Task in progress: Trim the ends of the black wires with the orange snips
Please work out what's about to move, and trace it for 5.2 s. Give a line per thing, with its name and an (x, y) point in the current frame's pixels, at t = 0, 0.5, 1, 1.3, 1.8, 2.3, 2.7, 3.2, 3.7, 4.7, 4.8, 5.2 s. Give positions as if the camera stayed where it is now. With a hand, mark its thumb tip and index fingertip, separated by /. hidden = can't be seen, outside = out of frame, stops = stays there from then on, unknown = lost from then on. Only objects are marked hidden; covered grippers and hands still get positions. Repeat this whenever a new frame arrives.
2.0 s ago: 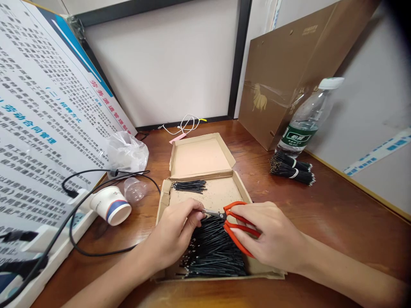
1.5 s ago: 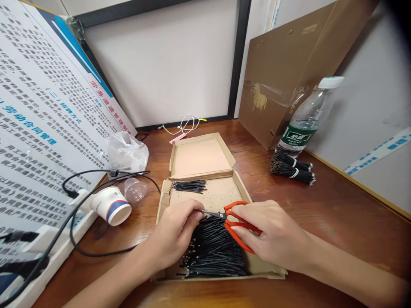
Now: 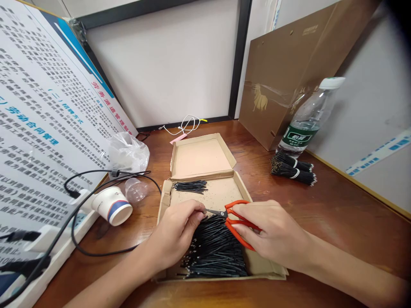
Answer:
orange-handled snips: (235, 219) (235, 221) (235, 222) (235, 220) (234, 220) (236, 221) (239, 196) (240, 194) (238, 198) (237, 203) (237, 205) (235, 216)
short black wire: (199, 213) (198, 213) (198, 213) (199, 213) (198, 213) (198, 216) (185, 195) (195, 188) hidden hidden hidden hidden
short black wire: hidden hidden hidden hidden hidden hidden hidden hidden (199, 225) (197, 207) (196, 209) (196, 210)
left hand: (200, 214)/(205, 219) (201, 213)/(205, 218) (201, 214)/(205, 218) (201, 214)/(205, 219) (201, 215)/(205, 219) (202, 217)/(207, 222) (188, 198)/(189, 200) (195, 193)/(197, 192) (202, 224)/(204, 228) (199, 209)/(205, 208) (199, 210)/(205, 212) (202, 212)/(207, 216)
right hand: (236, 220)/(236, 225) (236, 223)/(236, 226) (237, 223)/(236, 227) (235, 221)/(239, 228) (236, 222)/(242, 231) (238, 222)/(232, 220) (240, 198)/(235, 193) (241, 196)/(236, 193) (241, 200)/(233, 195) (239, 206)/(234, 202) (239, 208)/(234, 205) (236, 219)/(231, 216)

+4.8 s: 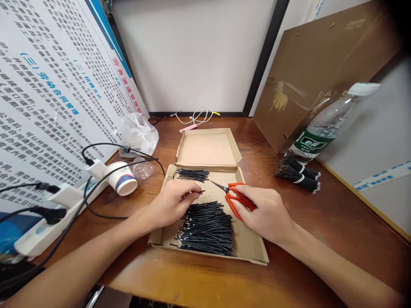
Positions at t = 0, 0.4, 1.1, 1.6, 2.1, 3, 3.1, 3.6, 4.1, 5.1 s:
orange-handled snips: (234, 194) (230, 203) (230, 205) stops
left hand: (198, 193)/(203, 195) (200, 195)/(204, 199) (200, 194)/(203, 199) (203, 196)/(203, 202) stops
right hand: (235, 197)/(231, 194) (230, 206)/(226, 203) stops

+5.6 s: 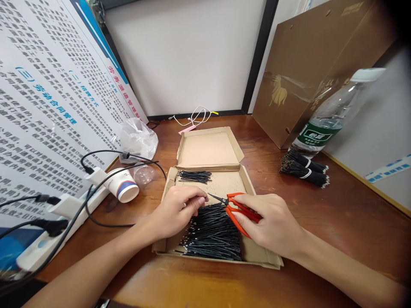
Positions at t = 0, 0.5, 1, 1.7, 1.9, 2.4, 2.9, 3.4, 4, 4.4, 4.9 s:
right hand: (234, 209)/(229, 206) (234, 209)/(229, 205) (234, 209)/(229, 209) (234, 210)/(230, 210) (234, 212)/(230, 211) (234, 211)/(230, 209) (232, 210)/(228, 208) (232, 211)/(228, 210) stops

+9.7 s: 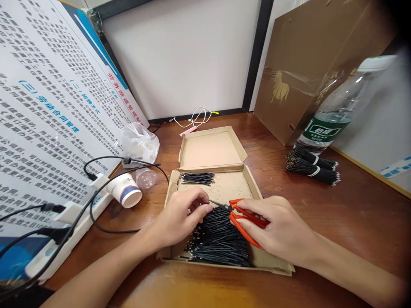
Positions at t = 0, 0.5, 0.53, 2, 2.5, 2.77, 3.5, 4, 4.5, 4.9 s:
short black wire: (202, 203) (195, 194) (193, 193) hidden hidden hidden hidden hidden hidden hidden
short black wire: hidden hidden hidden hidden (202, 211) (198, 199) stops
left hand: (211, 206)/(206, 209) (196, 195)/(199, 198) (195, 195)/(198, 198) (196, 193)/(199, 189) (202, 210)/(204, 215) (200, 201)/(204, 205) (206, 202)/(209, 207) stops
right hand: (238, 215)/(232, 217) (241, 208)/(236, 210) (241, 208)/(236, 210) (238, 209)/(234, 210) (240, 208)/(235, 207) (239, 210)/(235, 210) (240, 214)/(235, 215) (238, 216)/(231, 214) (240, 214)/(233, 215) (240, 215)/(234, 217)

